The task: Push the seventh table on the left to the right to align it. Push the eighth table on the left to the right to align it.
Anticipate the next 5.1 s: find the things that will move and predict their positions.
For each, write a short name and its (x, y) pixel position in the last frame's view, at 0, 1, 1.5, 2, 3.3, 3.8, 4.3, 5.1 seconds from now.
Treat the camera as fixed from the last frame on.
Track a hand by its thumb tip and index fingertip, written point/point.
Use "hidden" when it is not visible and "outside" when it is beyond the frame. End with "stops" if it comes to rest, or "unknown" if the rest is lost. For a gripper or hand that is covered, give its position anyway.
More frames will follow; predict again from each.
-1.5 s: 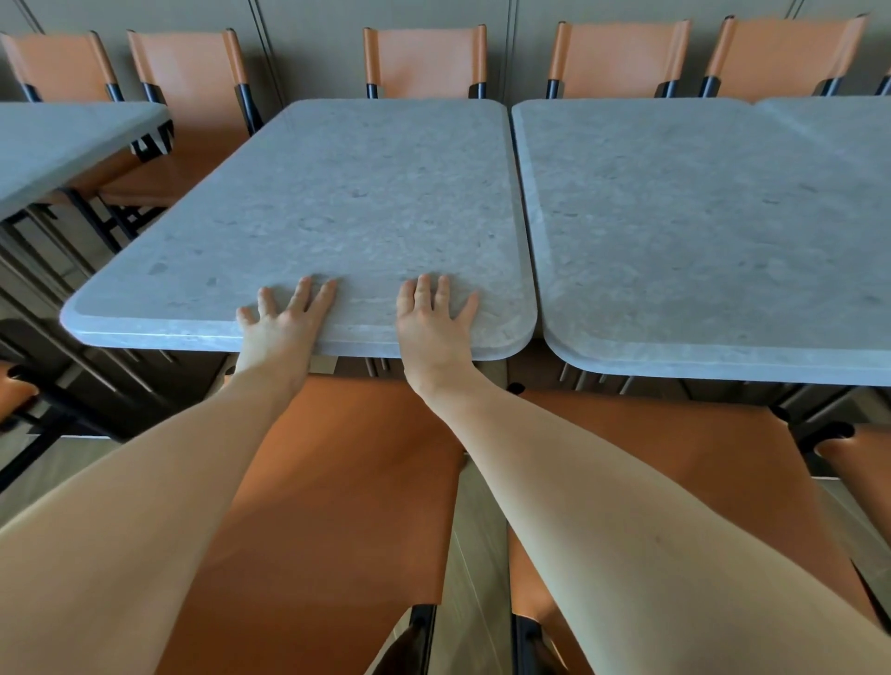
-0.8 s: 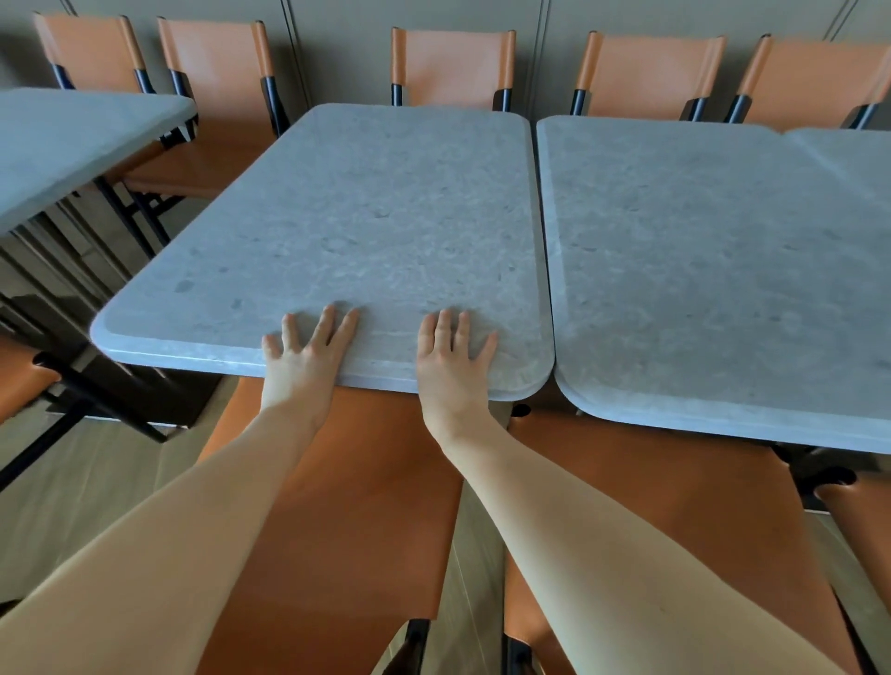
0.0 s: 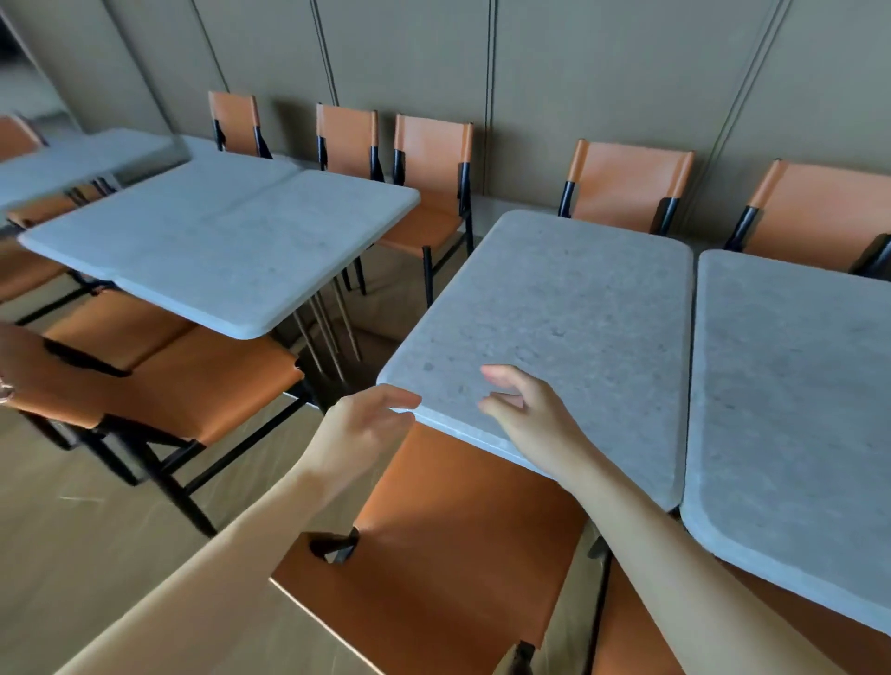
grey marble-top table: (564, 334) (564, 334) (564, 334) (564, 334) (564, 334) (564, 334) (588, 329) (598, 326)
left hand: (409, 419)/(422, 403) outside (37, 194)/(63, 184) (235, 184)/(245, 175) (535, 227)/(555, 219) (602, 246)/(626, 243) (645, 256)/(669, 258) (646, 263)/(671, 261)
right hand: (484, 399)/(479, 365) (10, 328)/outside (152, 219)/(144, 196) (276, 210)/(282, 197) (556, 255)/(575, 261) (635, 272)/(655, 287) (638, 268)/(661, 291) (637, 279)/(657, 299)

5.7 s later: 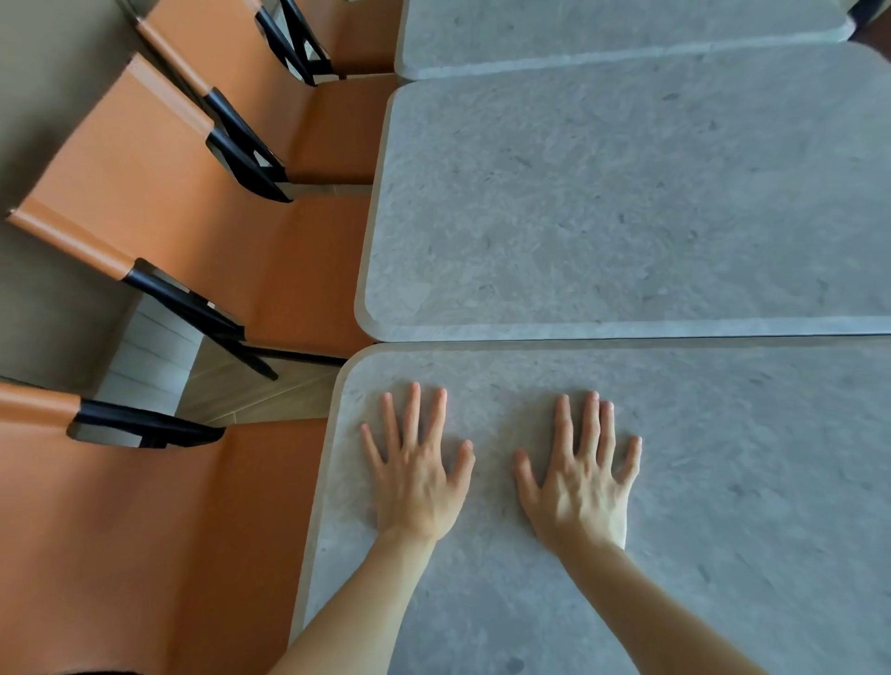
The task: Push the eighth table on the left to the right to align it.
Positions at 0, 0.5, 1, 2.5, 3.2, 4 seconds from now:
grey marble-top table: (710, 522) (735, 610) (685, 650) stops
left hand: (464, 442)/(436, 390) (464, 445)/(436, 395) (575, 532)/(568, 458) unknown
right hand: (524, 453)/(569, 406) (524, 449)/(571, 400) outside unknown

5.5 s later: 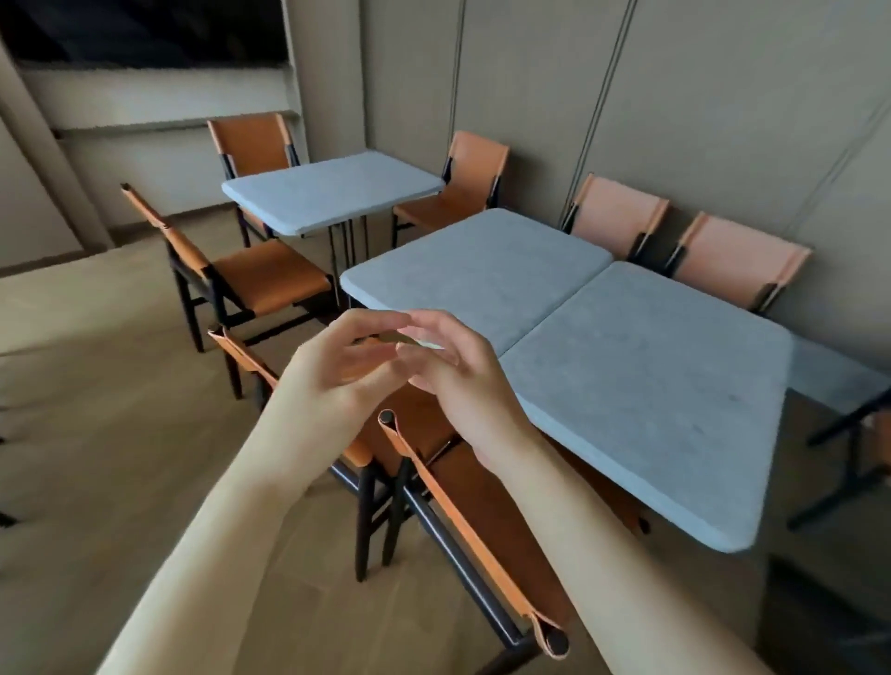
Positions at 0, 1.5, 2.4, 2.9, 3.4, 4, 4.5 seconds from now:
grey marble-top table: (473, 271) (473, 271) (473, 271) (480, 281) (479, 292) (485, 294) (488, 298)
left hand: (415, 358)/(421, 321) (263, 205)/(276, 195) (427, 322)/(441, 320) (492, 353)/(516, 355) (492, 353)/(518, 358) (491, 351)/(518, 358) (496, 358)/(519, 356)
right hand: (398, 341)/(390, 310) (264, 217)/(273, 199) (449, 337)/(468, 349) unknown

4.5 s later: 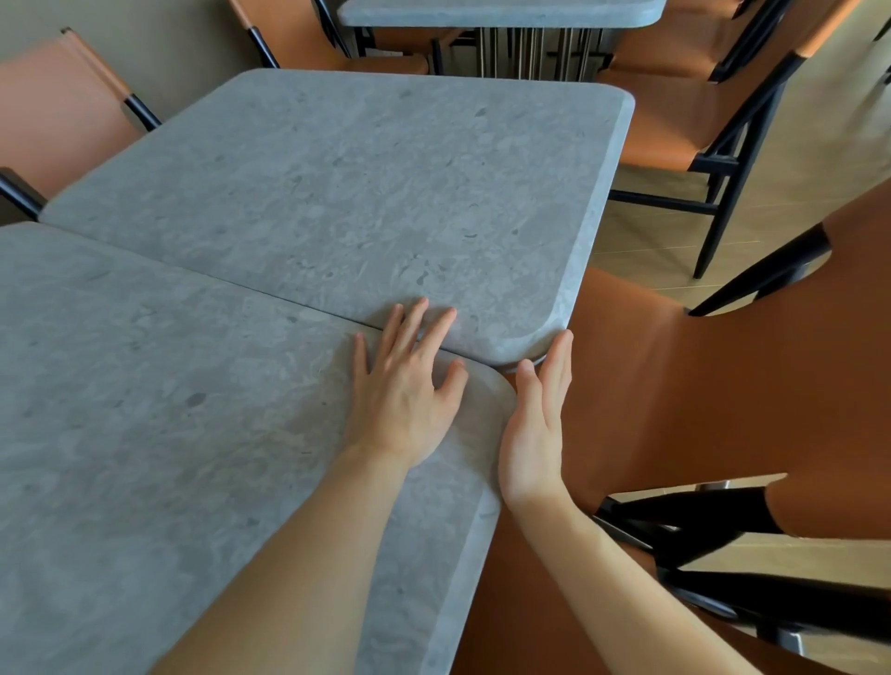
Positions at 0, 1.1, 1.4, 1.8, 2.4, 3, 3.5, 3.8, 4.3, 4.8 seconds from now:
grey marble-top table: (369, 195) (369, 195) (369, 195) (369, 195) (369, 195) (377, 174) (386, 193) (385, 198) (380, 190) (345, 258)
grey marble-top table: (188, 452) (37, 560) (14, 600) stops
left hand: (454, 360)/(450, 301) (458, 342)/(449, 307) (560, 274)/(520, 265) unknown
right hand: (530, 363)/(566, 331) (493, 369)/(563, 328) (653, 272)/(622, 245) unknown

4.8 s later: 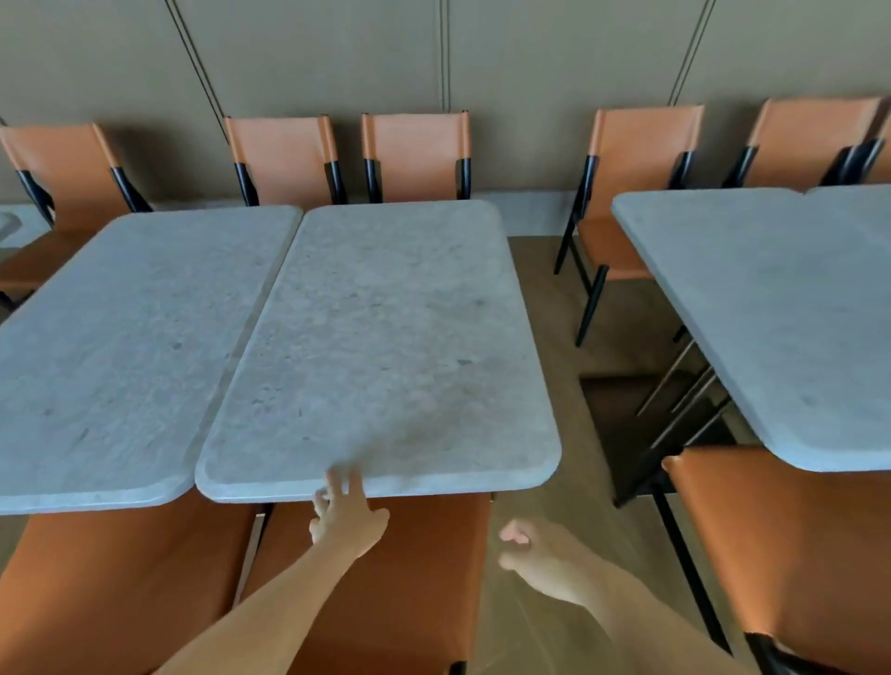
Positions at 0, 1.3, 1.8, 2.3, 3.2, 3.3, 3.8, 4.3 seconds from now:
grey marble-top table: (390, 334) (390, 334) (390, 334) (390, 334) (390, 334) (390, 334) (337, 339) (344, 338)
left hand: (375, 513)/(354, 466) (503, 216)/(499, 206) (478, 169)/(467, 172) (484, 152)/(473, 159) (378, 232)/(350, 233) (362, 233)/(339, 241) (365, 252)/(335, 250) (365, 249)/(336, 246)
right hand: (505, 554)/(501, 533) (582, 169)/(566, 161) (483, 168)/(472, 167) (507, 143)/(501, 149) (386, 200)/(375, 196) (359, 203)/(347, 197) (344, 221)/(331, 218) (344, 220)/(331, 217)

